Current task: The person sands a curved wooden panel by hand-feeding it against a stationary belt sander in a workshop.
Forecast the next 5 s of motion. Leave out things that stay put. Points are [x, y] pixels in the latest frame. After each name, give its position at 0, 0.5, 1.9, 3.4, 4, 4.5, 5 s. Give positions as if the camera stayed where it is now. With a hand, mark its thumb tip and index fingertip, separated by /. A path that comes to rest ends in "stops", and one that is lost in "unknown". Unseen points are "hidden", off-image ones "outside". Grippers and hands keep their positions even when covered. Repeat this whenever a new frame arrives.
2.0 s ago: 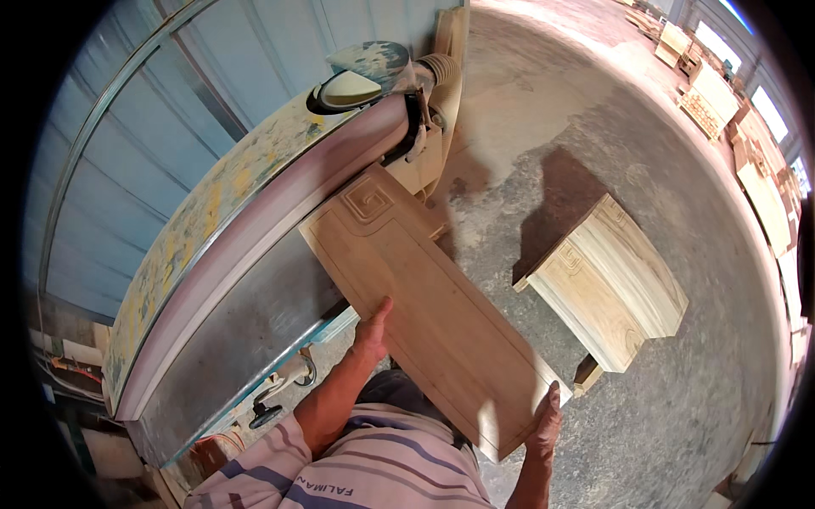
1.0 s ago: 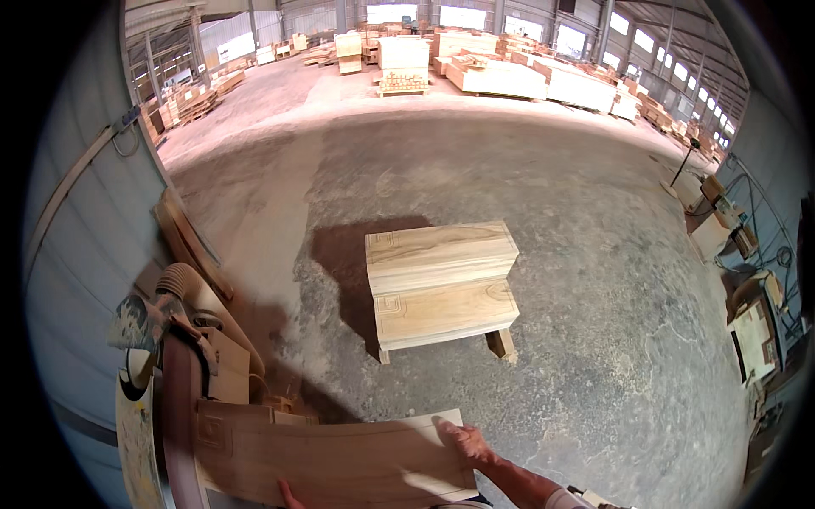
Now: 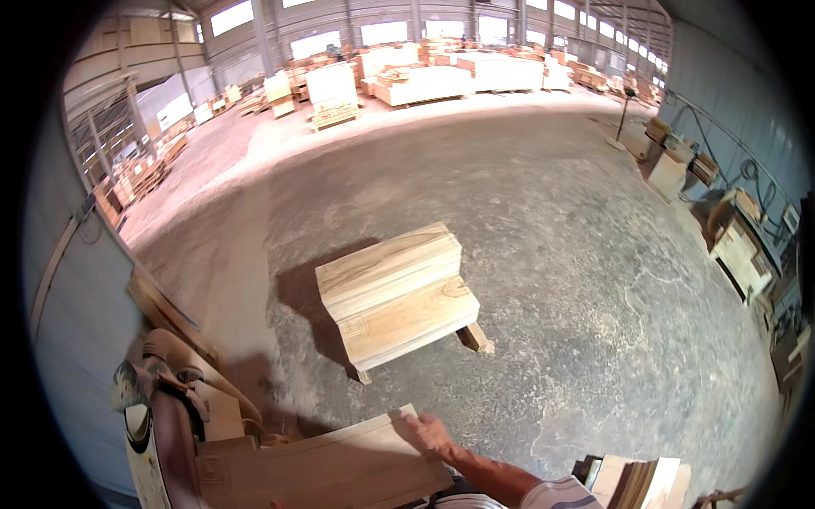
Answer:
pale wooden panel with carved corner: [325, 471] [264, 412] [363, 450] [388, 445] [236, 366] [308, 409] [351, 425]
left hand: [274, 501]/[282, 496] [235, 458]/[234, 439] [343, 477]/[337, 460] [357, 467]/[354, 446] [237, 438]/[222, 409] [222, 443]/[229, 416] [278, 471]/[285, 452]
right hand: [407, 415]/[411, 424] [450, 399]/[438, 409] [385, 455]/[385, 431] [458, 428]/[443, 415] [474, 388]/[468, 384] [507, 389]/[491, 385] [506, 350]/[492, 361]

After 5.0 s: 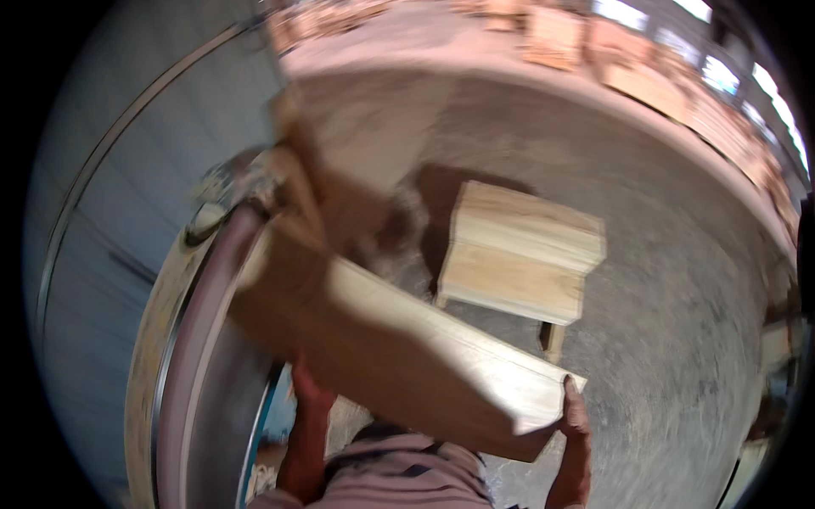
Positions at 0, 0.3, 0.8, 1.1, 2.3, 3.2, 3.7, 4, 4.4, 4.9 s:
pale wooden panel with carved corner: [395, 350] [366, 372] [340, 377] [329, 370] [332, 361] [377, 276] [428, 323] [456, 336] [485, 337] [501, 315]
left hand: [295, 349]/[316, 335] [286, 377]/[303, 362] [292, 379]/[303, 374] [302, 379]/[312, 380] [292, 375]/[301, 371] [284, 324]/[281, 291] [256, 255]/[243, 231] [286, 260]/[289, 232] [339, 263]/[339, 268] [368, 274]/[364, 282]
right hand: [570, 379]/[550, 377] [555, 356]/[539, 353] [497, 359]/[485, 356] [481, 373]/[467, 372] [475, 376]/[459, 376] [537, 395]/[523, 380] [553, 408]/[546, 398] [582, 404]/[565, 401] [613, 389]/[600, 395] [631, 338]/[621, 345]

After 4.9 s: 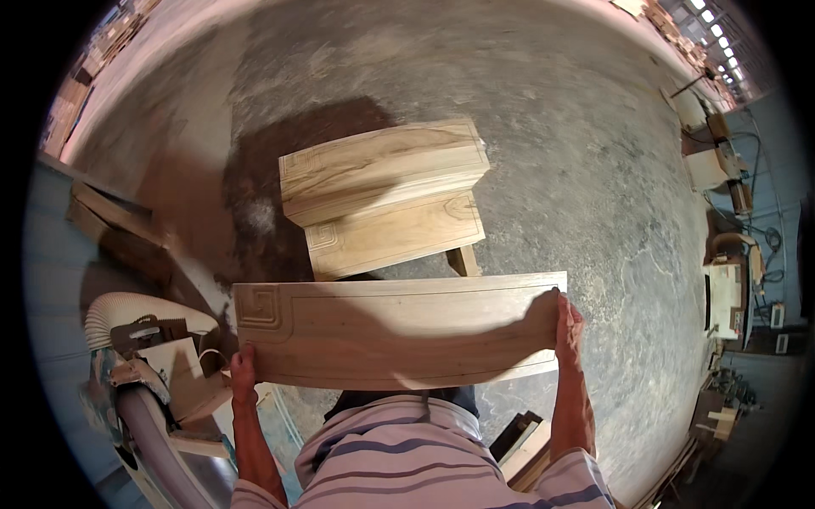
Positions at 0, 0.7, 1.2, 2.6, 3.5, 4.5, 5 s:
pale wooden panel with carved corner: [401, 333] [422, 263] [396, 249] [411, 234] [386, 236] stops
left hand: [249, 346]/[252, 349] [307, 324]/[309, 329] [318, 286]/[318, 296] [313, 278]/[313, 285] [326, 275]/[311, 283] [385, 292]/[395, 293] [356, 261]/[385, 255]
right hand: [567, 298]/[555, 299] [546, 220]/[547, 229] [518, 210]/[523, 217] [487, 236]/[492, 243] [499, 231]/[502, 239] [407, 279]/[403, 280] [369, 270]/[354, 257]

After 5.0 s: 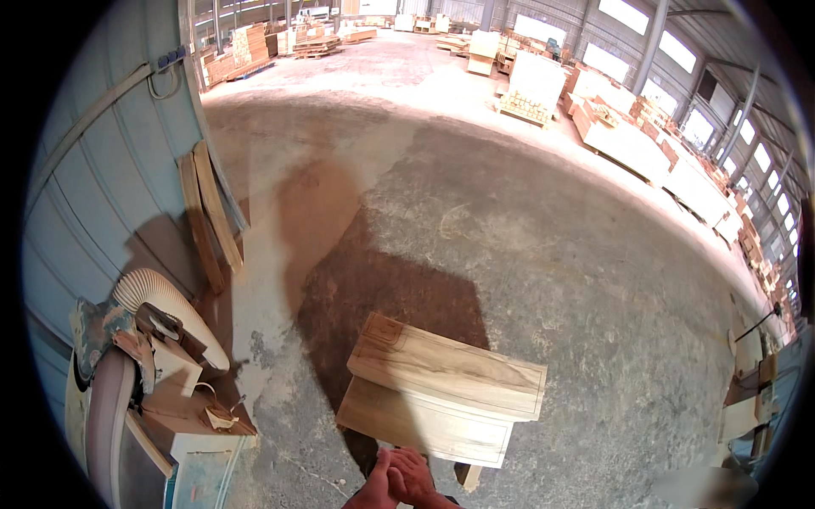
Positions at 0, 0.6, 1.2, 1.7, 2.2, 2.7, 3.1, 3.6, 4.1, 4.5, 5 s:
left hand: [384, 452]/[410, 459] outside outside outside outside outside outside unknown
right hand: [390, 470]/[385, 453] [450, 452]/[448, 460] [424, 458]/[428, 462] [360, 478]/[365, 475] outside outside outside outside unknown

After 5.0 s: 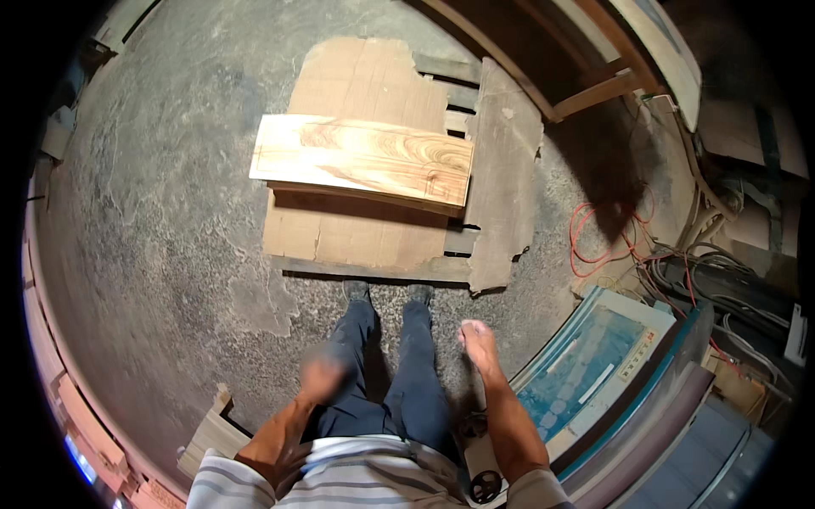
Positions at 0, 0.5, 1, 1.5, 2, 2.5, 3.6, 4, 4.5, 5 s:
wooden panel with swirling orange grain: [363, 157] [363, 157] [360, 160] [352, 166] [334, 180] [319, 187] [206, 412] [260, 447] [253, 470] [279, 508]
left hand: [340, 369]/[335, 367] [370, 371]/[361, 374] [366, 371]/[359, 378] [367, 370]/[359, 377] [359, 325]/[355, 334] [305, 201]/[304, 205] [244, 480]/[232, 438] [270, 492]/[252, 469] outside/[256, 492] outside
right hand: [466, 322]/[462, 327] [460, 221]/[470, 215] [457, 200]/[469, 200] [429, 216]/[430, 215] [414, 244]/[414, 241] [385, 258]/[389, 250] [336, 337]/[317, 311] [308, 344]/[297, 283] [247, 336]/[250, 329] [167, 345]/[176, 348]

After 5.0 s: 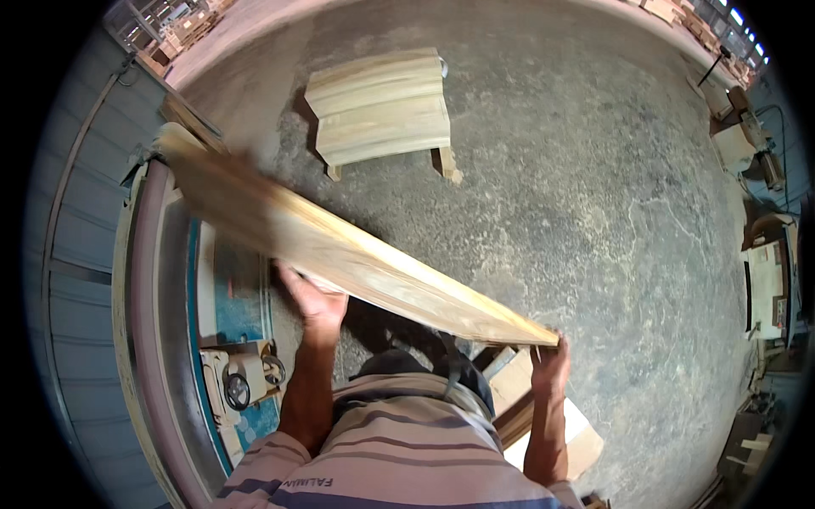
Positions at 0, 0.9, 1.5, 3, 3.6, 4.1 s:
wooden panel with swirling orange grain: [350, 261] [246, 380] [239, 408] [195, 373] [197, 353] [203, 356]
left hand: [277, 261]/[310, 233] [221, 427]/[227, 401] [237, 461]/[238, 436] [219, 435]/[223, 426] [225, 409]/[237, 396] [255, 462]/[269, 472]
right hand: [564, 339]/[554, 328] [393, 228]/[391, 221] [294, 225]/[293, 226] [177, 267]/[183, 261] [191, 250]/[193, 245] [192, 244]/[198, 242]

